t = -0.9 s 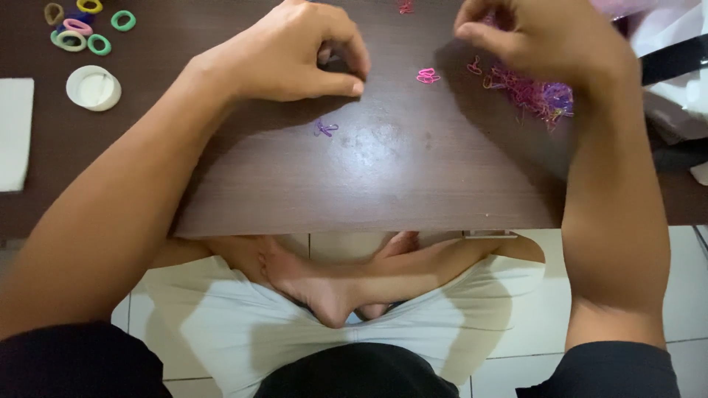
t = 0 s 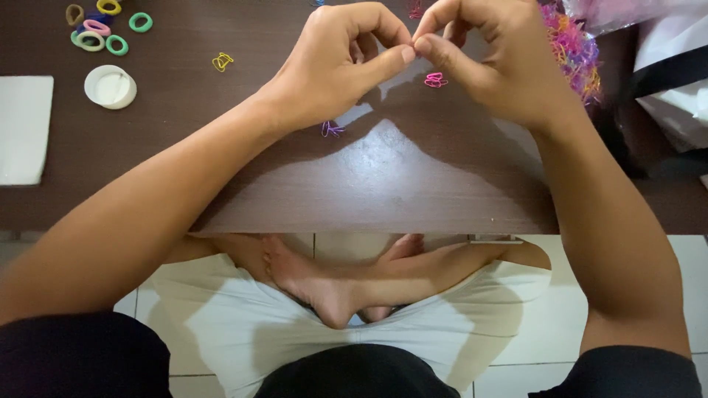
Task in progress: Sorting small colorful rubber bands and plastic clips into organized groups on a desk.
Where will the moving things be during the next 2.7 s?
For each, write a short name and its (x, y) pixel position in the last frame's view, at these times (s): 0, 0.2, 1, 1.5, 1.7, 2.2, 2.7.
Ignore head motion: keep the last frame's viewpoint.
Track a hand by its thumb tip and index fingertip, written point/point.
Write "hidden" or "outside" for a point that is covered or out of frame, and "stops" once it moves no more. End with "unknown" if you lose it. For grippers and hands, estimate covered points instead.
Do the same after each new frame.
small purple rubber band: hidden (415, 42) (339, 121) (341, 127) stops
left hand: (408, 56)/(406, 54) (404, 51)/(402, 50) (328, 115)/(337, 114) (319, 50)/(304, 36) (309, 76)/(315, 35) (314, 45)/(318, 0) (325, 15)/outside
right hand: (417, 47)/(420, 41) (420, 38)/(426, 32) (489, 24)/(492, 20) (527, 15)/(551, 25) (519, 27)/(506, 27) (535, 34)/(523, 21) (508, 87)/(503, 73)

